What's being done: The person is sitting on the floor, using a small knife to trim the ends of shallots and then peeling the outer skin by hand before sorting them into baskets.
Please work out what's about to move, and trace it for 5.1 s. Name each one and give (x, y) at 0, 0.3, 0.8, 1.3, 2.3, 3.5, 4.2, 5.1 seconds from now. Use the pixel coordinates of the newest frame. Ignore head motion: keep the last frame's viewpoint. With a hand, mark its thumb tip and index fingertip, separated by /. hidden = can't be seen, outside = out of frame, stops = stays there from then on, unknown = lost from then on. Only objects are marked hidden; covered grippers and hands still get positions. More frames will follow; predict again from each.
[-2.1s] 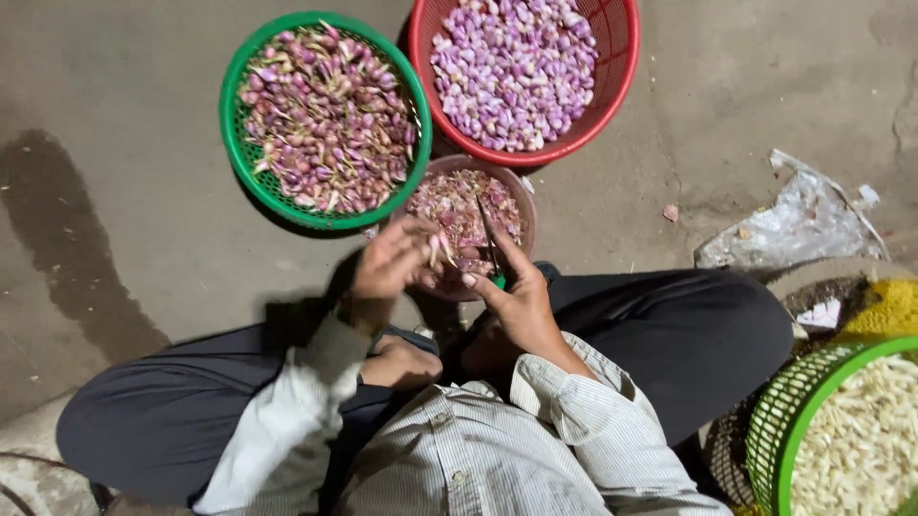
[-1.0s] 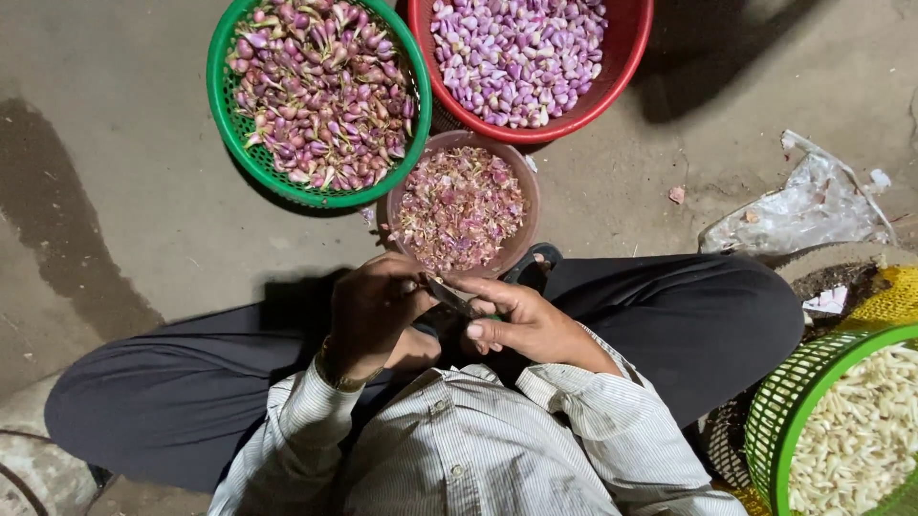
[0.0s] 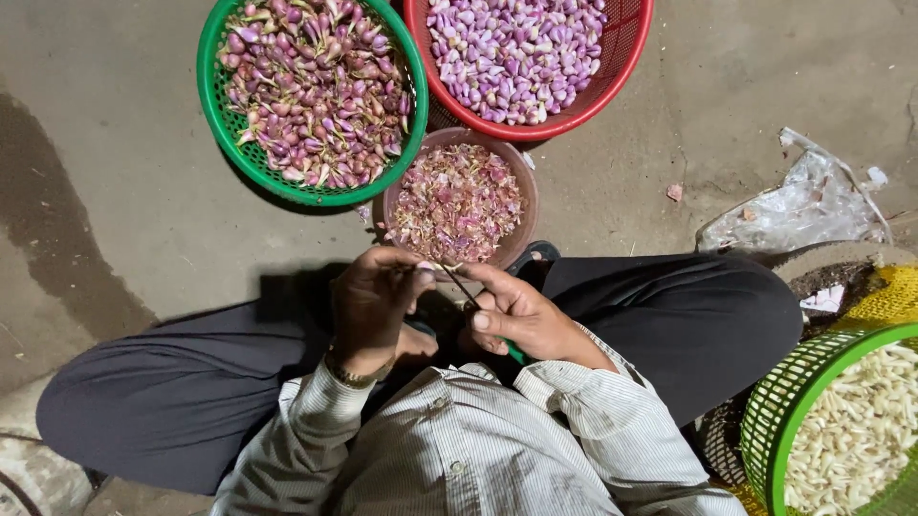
small knife with green handle: (479, 308) (479, 311) (487, 290) (472, 311) (479, 305) (483, 305) (476, 306) (521, 268)
small purple shallot: (427, 268) (433, 280) (433, 278) (427, 281) (430, 277) (438, 272) (441, 283) hidden
left hand: (430, 272)/(418, 258) (449, 280)/(430, 267) (436, 283)/(428, 268) (435, 289)/(424, 281) (433, 283)/(426, 267) (442, 276)/(434, 262) (442, 283)/(429, 277) (489, 148)/(491, 129)
right hand: (479, 320)/(462, 268) (477, 318)/(458, 272) (484, 294)/(471, 260) (476, 326)/(455, 278) (480, 318)/(460, 270) (479, 307)/(460, 263) (474, 317)/(453, 270) (500, 257)/(494, 269)

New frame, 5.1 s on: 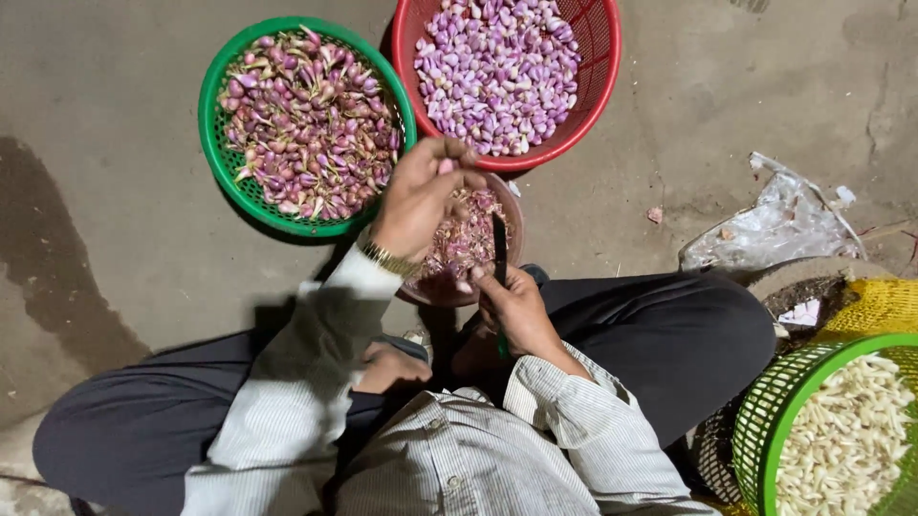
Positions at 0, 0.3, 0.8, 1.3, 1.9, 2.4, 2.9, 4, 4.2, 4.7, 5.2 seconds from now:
small knife with green handle: (501, 280) (477, 318) (461, 318) (443, 318) (464, 296) (449, 314) (461, 313) (458, 303) (468, 302) (489, 286) (480, 286)
small pale pink shallot: (446, 168) (419, 249) (416, 286) (412, 289) (411, 280) (420, 296) (408, 282) (422, 277) (415, 277) hidden hidden
left hand: (462, 165)/(464, 147) (414, 253)/(418, 233) (403, 283)/(411, 277) (414, 295)/(409, 283) (400, 281)/(416, 266) (423, 293)/(407, 287) (408, 287)/(411, 274) (414, 288)/(417, 279) (408, 278)/(406, 273) (360, 141)/(351, 124) (360, 157)/(358, 152)
right hand: (479, 270)/(475, 281) (457, 294)/(449, 252) (466, 320)/(446, 278) (449, 334)/(429, 278) (463, 299)/(450, 263) (453, 326)/(434, 279) (458, 321)/(442, 273) (456, 308)/(441, 267) (461, 296)/(453, 254) (483, 272)/(471, 248) (472, 273)/(472, 231)

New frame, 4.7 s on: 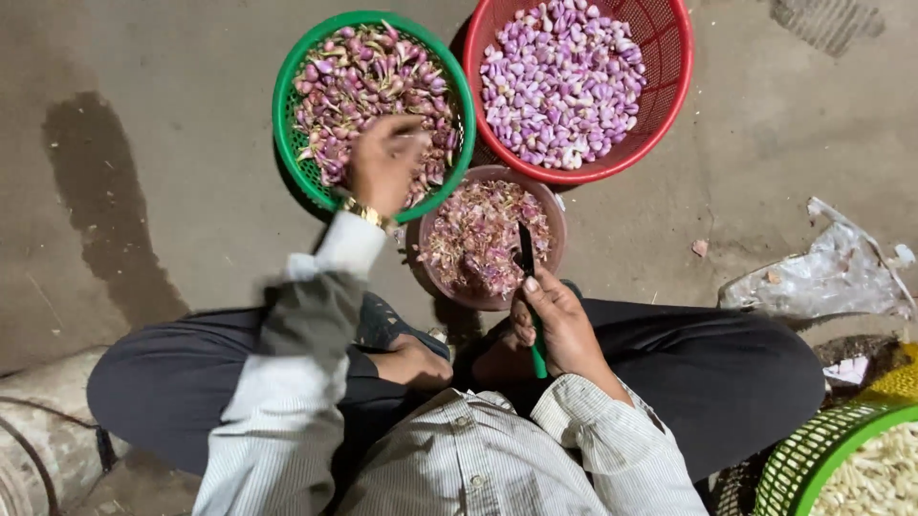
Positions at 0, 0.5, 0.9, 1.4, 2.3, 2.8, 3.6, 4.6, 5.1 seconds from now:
small knife with green handle: (531, 297) (521, 295) (511, 300) (489, 319) (498, 327) (500, 313) (496, 323) (504, 321) (503, 318)
slender sprouted shallot: hidden hidden (404, 166) (463, 287) (469, 307) (476, 284) (461, 289) stops
left hand: (423, 137)/(416, 119) (411, 152)/(409, 147) (391, 161)/(393, 149) (460, 296)/(454, 279) (473, 307)/(463, 297) (476, 292)/(462, 267) (467, 299)/(453, 290) (457, 292)/(448, 285) (460, 294)/(459, 277)
right hand: (528, 282)/(517, 257) (515, 281)/(519, 240) (505, 291)/(505, 250) (492, 338)/(480, 283) (497, 335)/(484, 297) (494, 312)/(488, 282) (495, 336)/(483, 283) (503, 327)/(496, 277) (504, 325)/(497, 281)

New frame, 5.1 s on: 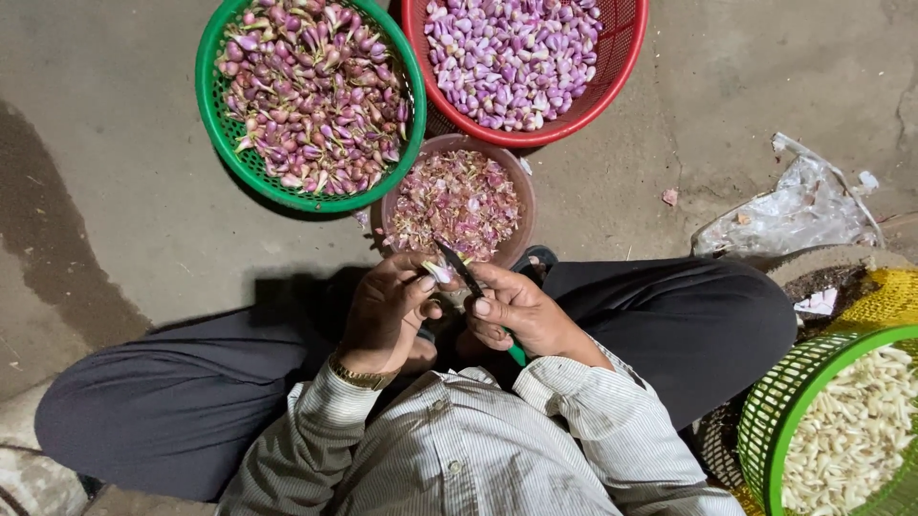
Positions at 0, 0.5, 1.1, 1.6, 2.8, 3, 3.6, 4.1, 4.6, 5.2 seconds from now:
small knife with green handle: (479, 298) (478, 311) (483, 299) (486, 295) (471, 306) (469, 302) (485, 299) (485, 304) (496, 286) (518, 271)
left hand: (433, 279)/(431, 261) (439, 284)/(433, 257) (442, 285)/(429, 260) (443, 283)/(431, 271) (441, 286)/(428, 255) (437, 282)/(426, 261) (435, 281)/(425, 258) (434, 281)/(426, 268) (436, 271)/(429, 255) (348, 124)/(344, 115)
right hand: (482, 305)/(469, 262) (475, 321)/(456, 265) (481, 302)/(466, 258) (485, 298)/(471, 256) (476, 321)/(455, 265) (474, 315)/(451, 268) (482, 306)/(463, 257) (480, 312)/(461, 266) (490, 277)/(478, 232) (481, 274)/(488, 275)

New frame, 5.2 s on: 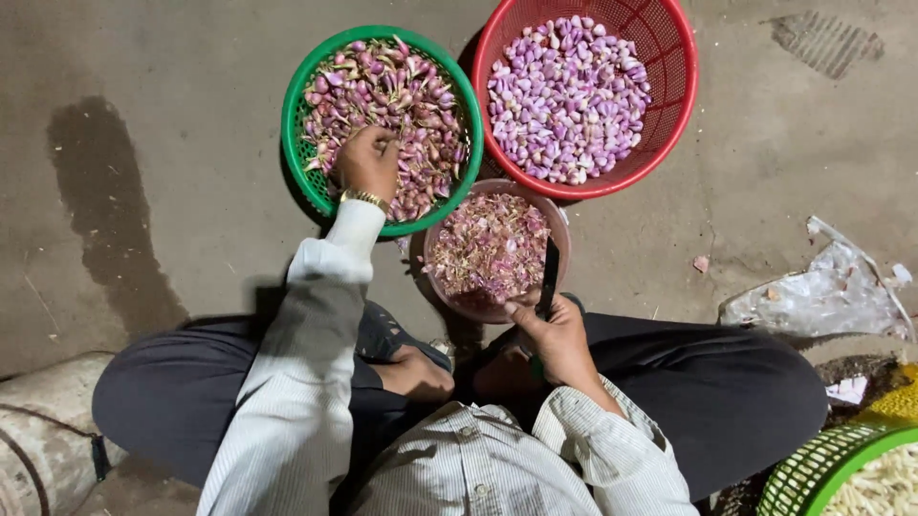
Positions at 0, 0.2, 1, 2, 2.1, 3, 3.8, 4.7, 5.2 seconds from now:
small knife with green handle: (544, 307) (525, 308) (507, 323) (492, 337) (493, 334) (527, 330) (506, 321) (503, 331) (500, 331)
plump purple shallot: hidden hidden (463, 270) (455, 309) (458, 309) (459, 289) (473, 308) (467, 299) (464, 297)
left hand: (398, 149)/(396, 141) (396, 125)/(404, 132) (452, 264)/(462, 253) (465, 325)/(455, 305) (467, 321)/(453, 307) (467, 304)/(457, 283) (489, 320)/(476, 297) (467, 303)/(458, 287) (474, 304)/(459, 291)
right hand: (508, 305)/(514, 307) (504, 301)/(509, 322) (510, 319)/(496, 270) (497, 357)/(479, 304) (496, 351)/(477, 302) (515, 328)/(511, 277) (500, 322)/(491, 290) (498, 344)/(483, 296) (495, 344)/(483, 294)

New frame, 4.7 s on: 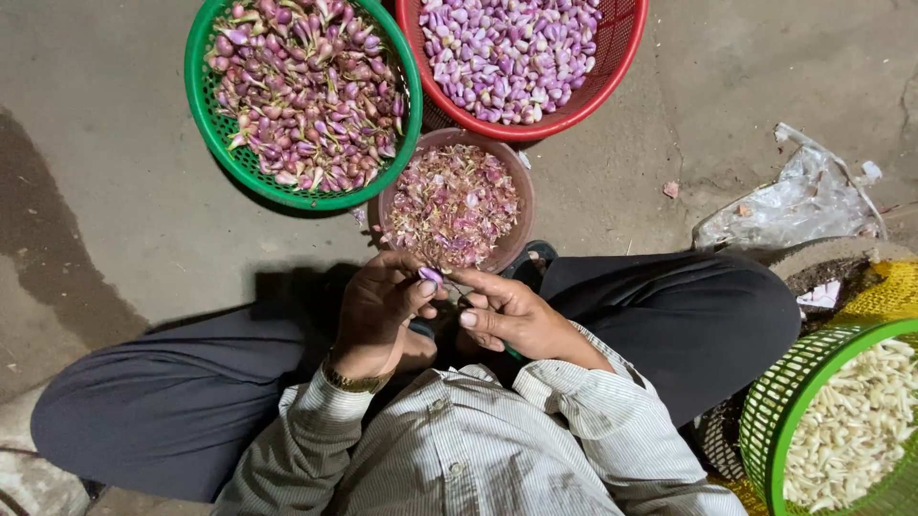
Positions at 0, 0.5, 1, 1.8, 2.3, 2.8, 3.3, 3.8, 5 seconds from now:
small knife with green handle: (473, 304) (469, 304) (471, 303) (479, 304) (475, 308) (472, 306) (478, 297) (468, 301) (507, 267)
left hand: (430, 281)/(420, 265) (437, 281)/(421, 270) (437, 284)/(423, 273) (432, 282)/(422, 264) (437, 282)/(428, 261) (434, 282)/(425, 265) (424, 272)/(418, 266) (431, 281)/(414, 269) (351, 146)/(354, 145)
right hand: (469, 318)/(448, 271) (467, 319)/(447, 268) (467, 314)/(448, 265) (478, 314)/(463, 265) (475, 318)/(454, 272) (472, 318)/(452, 264) (475, 305)/(461, 258) (465, 312)/(446, 262) (474, 270)/(474, 267)

